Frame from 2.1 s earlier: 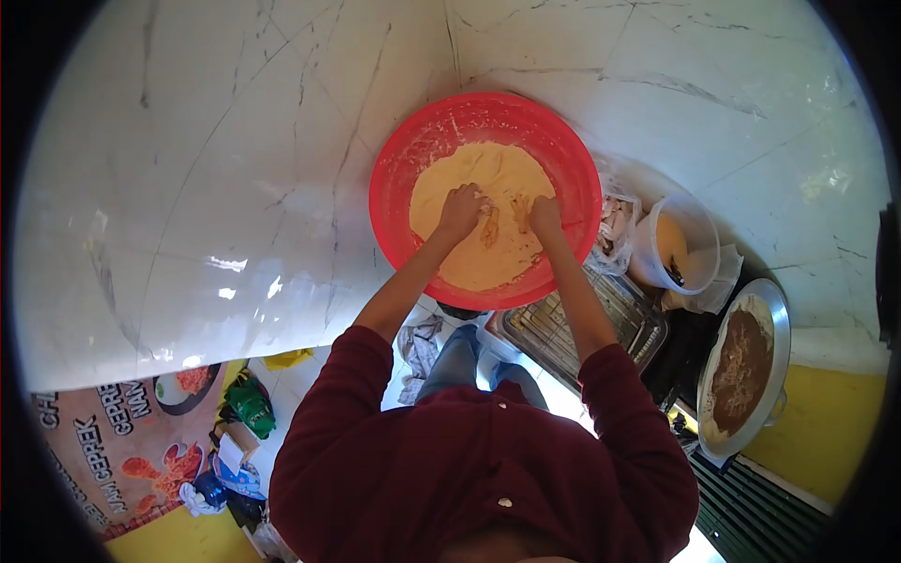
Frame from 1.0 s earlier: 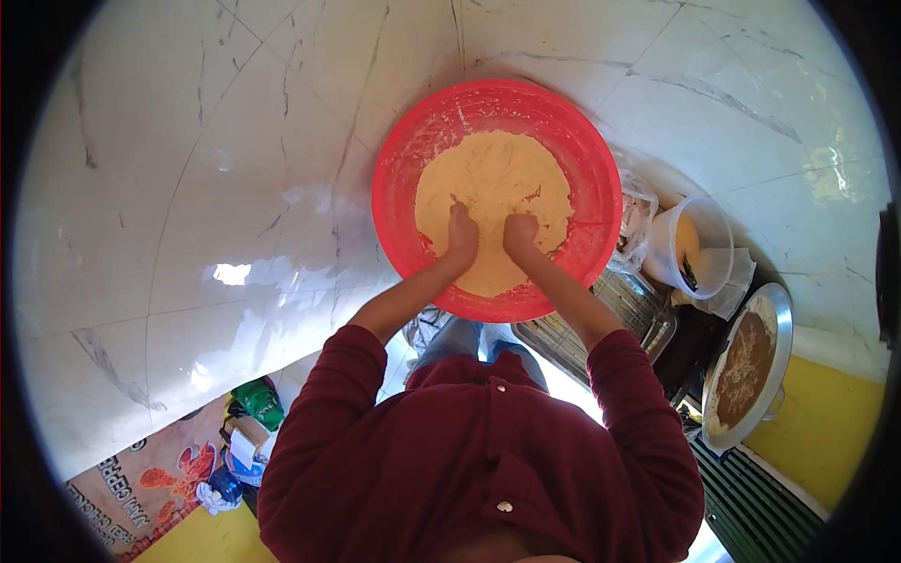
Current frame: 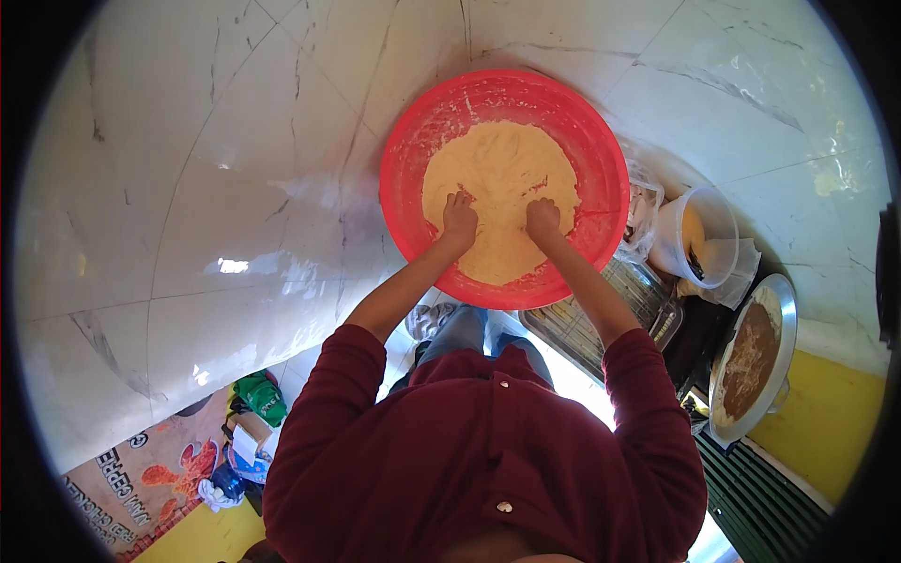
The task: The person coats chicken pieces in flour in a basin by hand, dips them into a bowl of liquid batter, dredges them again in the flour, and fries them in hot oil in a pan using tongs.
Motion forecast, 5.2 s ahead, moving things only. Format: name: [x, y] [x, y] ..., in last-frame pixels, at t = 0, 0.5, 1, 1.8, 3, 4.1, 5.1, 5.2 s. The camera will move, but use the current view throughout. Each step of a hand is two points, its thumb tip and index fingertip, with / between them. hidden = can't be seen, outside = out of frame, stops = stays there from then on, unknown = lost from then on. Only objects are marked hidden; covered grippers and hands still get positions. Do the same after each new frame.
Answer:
left hand: [464, 227]/[463, 219] [489, 243]/[474, 231] [475, 216]/[453, 204] [471, 204]/[454, 197] [477, 229]/[471, 220] [481, 233]/[470, 218] [453, 196]/[439, 185] [459, 196]/[449, 186]
right hand: [533, 217]/[533, 214] [514, 244]/[517, 242] [546, 215]/[548, 209] [528, 216]/[538, 209] [521, 233]/[526, 230] [499, 238]/[504, 241] [557, 194]/[567, 189] [555, 194]/[559, 191]

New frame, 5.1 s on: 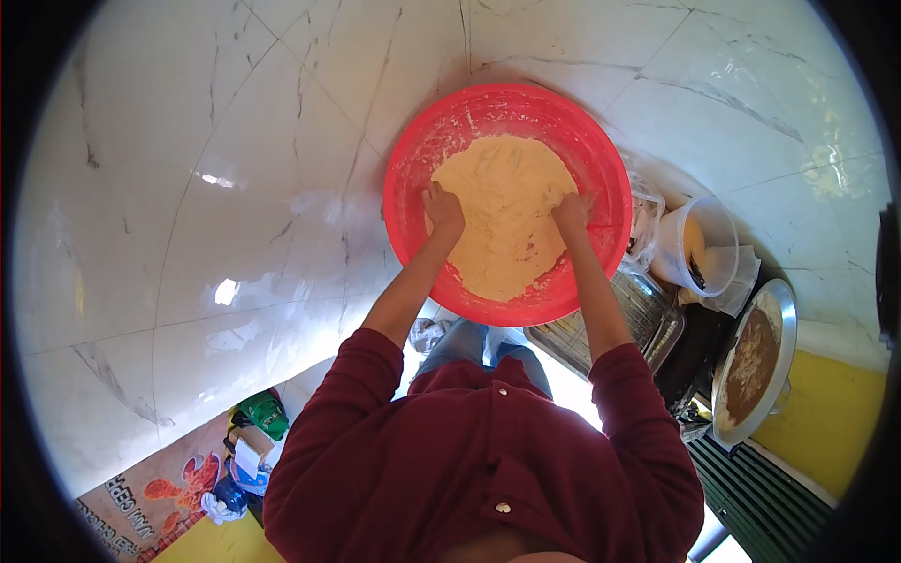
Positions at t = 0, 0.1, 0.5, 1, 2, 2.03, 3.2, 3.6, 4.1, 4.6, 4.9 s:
left hand: [455, 211]/[441, 201] [461, 211]/[451, 202] [494, 224]/[482, 214] [492, 251]/[477, 238] [487, 246]/[477, 243] [487, 247]/[478, 244] [476, 177]/[463, 168] [485, 179]/[470, 171] [476, 195]/[454, 204] stops
right hand: [559, 208]/[569, 203] [556, 207]/[560, 204] [520, 218]/[529, 212] [509, 245]/[525, 230] [520, 245]/[529, 249] [522, 241]/[529, 246] [502, 187]/[518, 185] [504, 192]/[518, 188] [499, 179]/[519, 180] [535, 196]/[551, 192] [506, 187]/[525, 185]

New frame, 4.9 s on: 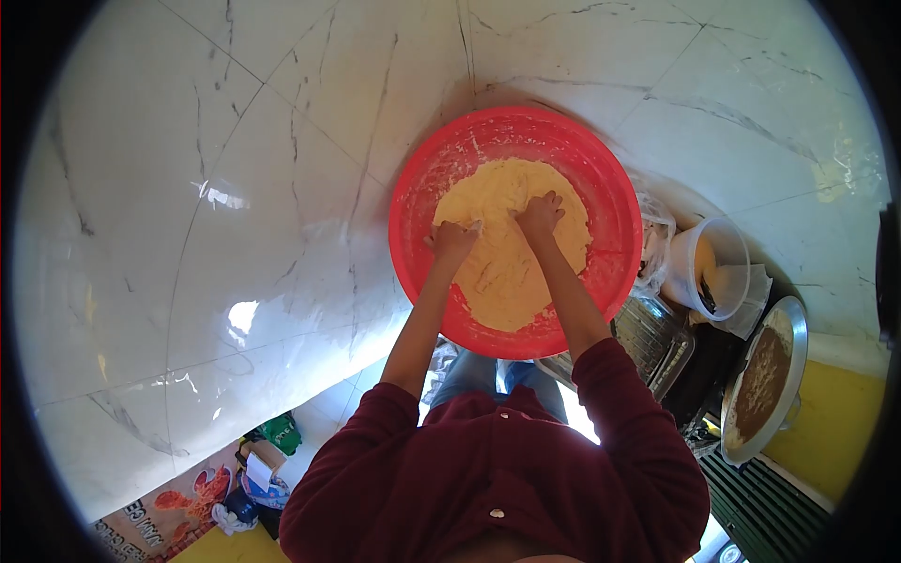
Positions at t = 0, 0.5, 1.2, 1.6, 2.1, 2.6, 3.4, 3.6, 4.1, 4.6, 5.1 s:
coated chicken piece: hidden [486, 207] [510, 232] [494, 230] [491, 236] [533, 247] [771, 397] [768, 398] [764, 398] [761, 413] [765, 412]
coated chicken piece: hidden [550, 203] [525, 234] [535, 231] [533, 235] [581, 258] [761, 433] [749, 428] [737, 425] hidden hidden
left hand: [480, 227]/[463, 236] [487, 236]/[475, 231] [508, 259]/[496, 254] [500, 257]/[489, 251] [497, 263]/[485, 254] [530, 281]/[517, 266] [758, 405]/[759, 384] [756, 406]/[756, 385] [755, 406]/[754, 384] [752, 418]/[752, 399] [756, 425]/[756, 404]
right hand: [514, 214]/[533, 211] [559, 228]/[571, 223] [531, 258]/[540, 252] [535, 262]/[545, 259] [534, 264]/[544, 262] [585, 292]/[595, 290] [754, 449]/[759, 449] [747, 440]/[752, 441] [739, 438]/[747, 430] [758, 440]/[765, 437] [751, 429]/[765, 422]

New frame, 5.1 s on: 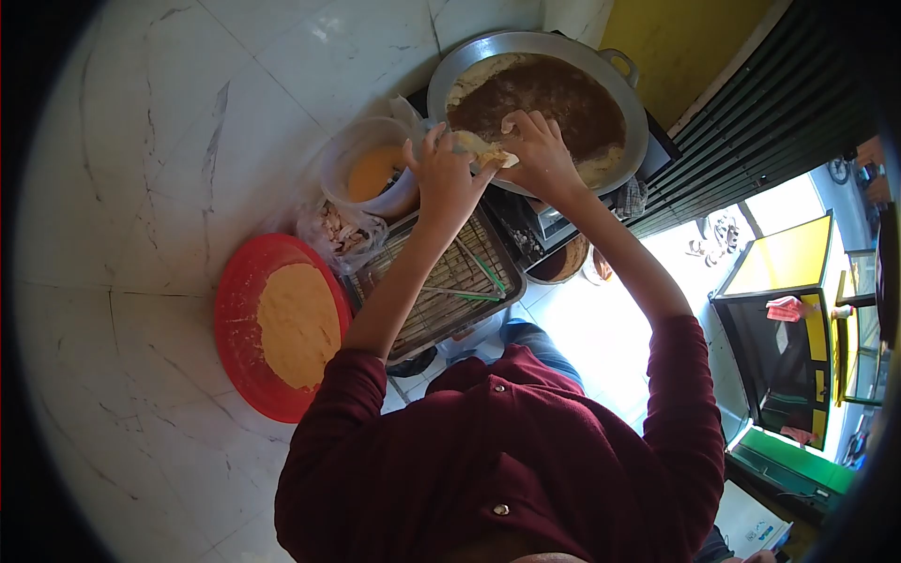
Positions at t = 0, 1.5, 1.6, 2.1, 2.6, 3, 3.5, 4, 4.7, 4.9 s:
left hand: [496, 164]/[469, 161] [451, 197]/[426, 189] [412, 225]/[395, 222] [300, 367]/[286, 368] [317, 365]/[303, 363] [314, 364]/[304, 366] [294, 351]/[289, 351] [296, 353]/[291, 359] [286, 361]/[279, 364] [295, 356]/[288, 356]
right hand: [500, 173]/[498, 147] [502, 179]/[505, 169] [450, 216]/[454, 203] [307, 318]/[310, 310] [324, 349]/[325, 340] [327, 325]/[330, 309] [312, 309]/[313, 300] [322, 301]/[322, 290] [312, 295]/[312, 283] [322, 293]/[323, 286]

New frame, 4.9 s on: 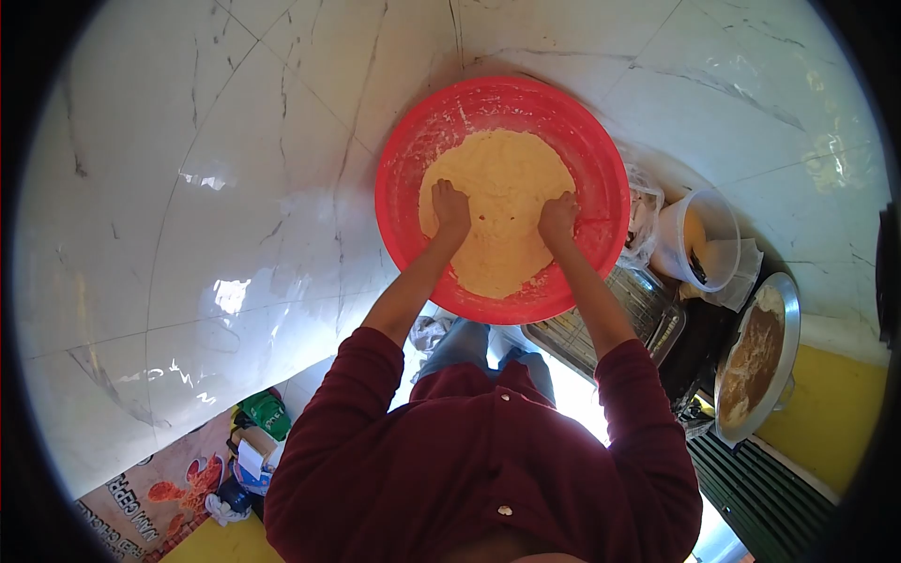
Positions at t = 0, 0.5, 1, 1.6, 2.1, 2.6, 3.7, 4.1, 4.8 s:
left hand: [458, 208]/[451, 199] [477, 216]/[466, 214] [486, 216]/[467, 205] [490, 244]/[476, 226] [475, 215]/[462, 209] [481, 217]/[469, 206] [457, 233]/[448, 218] [473, 225]/[450, 215] [499, 244]/[482, 241]
right hand: [549, 213]/[554, 209] [539, 225]/[545, 217] [516, 223]/[524, 212] [516, 252]/[519, 243] [530, 216]/[545, 208] [527, 217]/[538, 209] [526, 238]/[534, 226] [542, 226]/[559, 218] [557, 238]/[563, 236]

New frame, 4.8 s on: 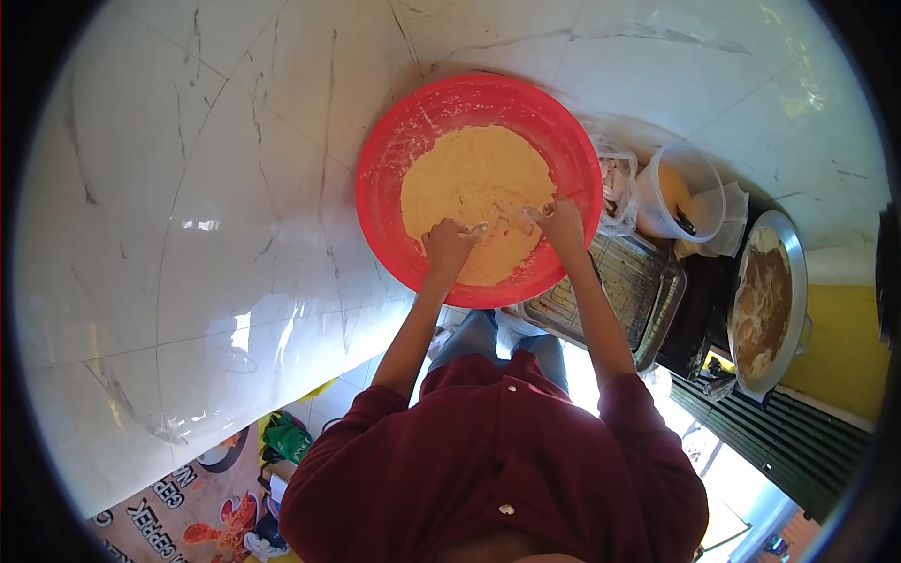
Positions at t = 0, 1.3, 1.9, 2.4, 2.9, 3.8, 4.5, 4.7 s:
black tongs: [684, 221] [662, 218] [688, 195] [697, 231] [698, 233] [537, 233] stops
left hand: [480, 232]/[464, 233] [655, 207]/[667, 181] [656, 202]/[665, 179] [650, 194]/[656, 174] [626, 186]/[629, 167] [463, 258]/[455, 246] stops
right hand: [535, 216]/[542, 214] [671, 214]/[684, 206] [693, 215]/[708, 213] [697, 248]/[705, 253] [697, 253]/[701, 255] [548, 247]/[552, 233] [554, 247]/[566, 237] [550, 243]/[559, 233]

